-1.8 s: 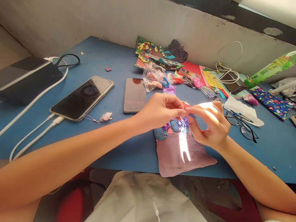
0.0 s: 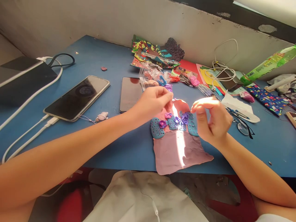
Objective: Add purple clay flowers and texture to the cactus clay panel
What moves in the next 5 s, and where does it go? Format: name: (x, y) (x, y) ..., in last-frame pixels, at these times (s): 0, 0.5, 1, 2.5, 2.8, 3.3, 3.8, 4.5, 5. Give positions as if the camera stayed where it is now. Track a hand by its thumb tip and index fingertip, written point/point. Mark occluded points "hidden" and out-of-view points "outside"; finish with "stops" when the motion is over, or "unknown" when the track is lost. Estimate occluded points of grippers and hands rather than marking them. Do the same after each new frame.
left hand: (174, 95)/(172, 105) (179, 110)/(175, 112) (168, 103)/(163, 108) (172, 98)/(163, 103) (173, 96)/(164, 102) (167, 95)/(171, 101) (177, 109)/(183, 106) (171, 97)/(178, 101) (170, 96)/(172, 100)
right hand: (198, 108)/(190, 110) (187, 108)/(194, 116) (183, 116)/(192, 125) (172, 122)/(165, 115) (171, 121)/(165, 112) (172, 120)/(165, 115) (180, 111)/(176, 108) (180, 109)/(180, 111) (175, 116)/(187, 123)

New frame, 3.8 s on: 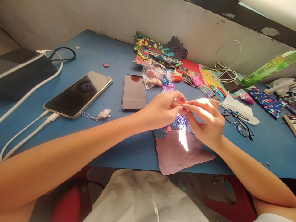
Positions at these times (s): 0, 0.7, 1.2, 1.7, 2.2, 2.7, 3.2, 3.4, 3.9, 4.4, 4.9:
left hand: (181, 108)/(187, 106) (176, 96)/(183, 100) (175, 95)/(177, 100) (174, 95)/(176, 99) (174, 94)/(176, 98) (176, 90)/(174, 99) (175, 91)/(173, 100) (175, 92)/(173, 100) (179, 100)/(176, 107) (181, 104)/(177, 116) (180, 131)/(172, 137)
right hand: (185, 110)/(181, 107) (185, 109)/(185, 111) (179, 116)/(190, 123) (178, 119)/(191, 126) (173, 120)/(175, 116) (176, 118)/(176, 118) (176, 116)/(175, 117) (175, 115)/(172, 116) (179, 111)/(178, 107) (184, 111)/(179, 110) (192, 106)/(187, 108)

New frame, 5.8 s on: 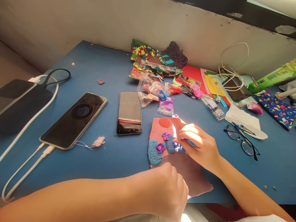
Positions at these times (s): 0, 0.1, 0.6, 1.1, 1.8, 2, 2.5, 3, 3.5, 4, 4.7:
pink clay panel with blue cacti and purple flowers: (175, 154) (175, 154) (175, 154) (175, 154) (175, 154) (175, 154) (175, 154) (175, 154) (175, 157) (188, 155) (163, 49)
tiny purple clay piece: (174, 141) (173, 141) (173, 138) (161, 129) (161, 132) (164, 133) (165, 134) (167, 135) hidden hidden hidden
left hand: (178, 186)/(170, 190) (178, 185)/(171, 190) (179, 185)/(170, 191) (178, 183)/(170, 187) (174, 182)/(166, 184) (174, 182)/(166, 183) (173, 180)/(166, 184) (174, 179)/(169, 181) (187, 173)/(192, 160) (189, 183)/(205, 180) (185, 170)/(192, 165)
right hand: (177, 138)/(179, 143) (177, 138)/(179, 144) (176, 135)/(181, 138) (172, 131)/(162, 131) (164, 129)/(162, 132) (166, 130)/(166, 134) (168, 131)/(167, 136) (177, 120)/(176, 118) (191, 132)/(188, 137) (201, 138)/(196, 136) (178, 41)/(174, 46)

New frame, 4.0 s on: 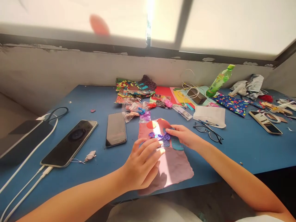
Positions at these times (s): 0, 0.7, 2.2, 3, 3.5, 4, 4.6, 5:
pink clay panel with blue cacti and purple flowers: (164, 150) (136, 82) (136, 87) stops
yellow paper sheet: (181, 97) (181, 97) (180, 93) (190, 87) (178, 109) (159, 146) (163, 149) (163, 148)
left hand: (153, 160)/(163, 155) (156, 157)/(162, 153) (151, 141)/(155, 138) stops
right hand: (162, 131)/(163, 132) (141, 77)/(142, 79) (176, 96)/(178, 100) (192, 81)/(194, 83) unknown

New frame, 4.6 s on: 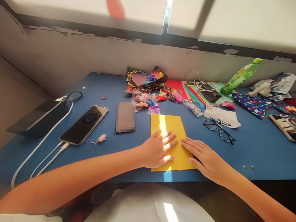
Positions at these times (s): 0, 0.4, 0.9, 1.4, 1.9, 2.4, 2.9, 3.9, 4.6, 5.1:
small clear bag of pale pink clay: (144, 98) (144, 98) (144, 98) (144, 98) (144, 98) (144, 98) (147, 97) (153, 107) (162, 115) (166, 114)
left hand: (175, 158)/(178, 141) (172, 173)/(177, 154) unknown
right hand: (188, 157)/(178, 143) (174, 132)/(169, 122) (167, 125)/(161, 116) (170, 125)/(162, 121) (166, 108)/(163, 107) (161, 99)/(160, 98) (151, 98)/(147, 96) (154, 109)/(154, 115) (162, 117)/(167, 124) (163, 118)/(173, 125)

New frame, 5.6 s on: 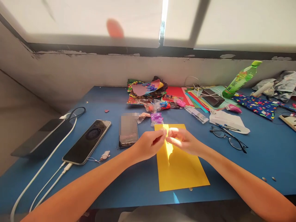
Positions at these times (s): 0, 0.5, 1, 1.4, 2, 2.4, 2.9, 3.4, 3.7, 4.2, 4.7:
small clear bag of pale pink clay: (166, 132) (166, 130) (170, 131) (167, 134) (171, 139) (168, 140) (169, 132) (171, 129) (168, 131) (156, 126) (164, 132)
left hand: (164, 137)/(158, 145) (159, 138)/(156, 144) (171, 136)/(168, 125) (168, 133)/(168, 123) (169, 146)/(164, 142) (168, 149)/(167, 141) (176, 153)/(171, 139) (180, 165)/(181, 141) (165, 137)/(165, 139) (151, 127)/(150, 131) (159, 136)/(152, 141)
right hand: (165, 139)/(173, 143) (173, 133)/(175, 137) (173, 128)/(174, 126) (169, 134)/(171, 139) (176, 145)/(170, 144) (165, 142)/(173, 140) (168, 130)/(174, 134) (168, 125)/(179, 133) (168, 130)/(175, 133) (161, 151)/(155, 144) (164, 142)/(167, 144)

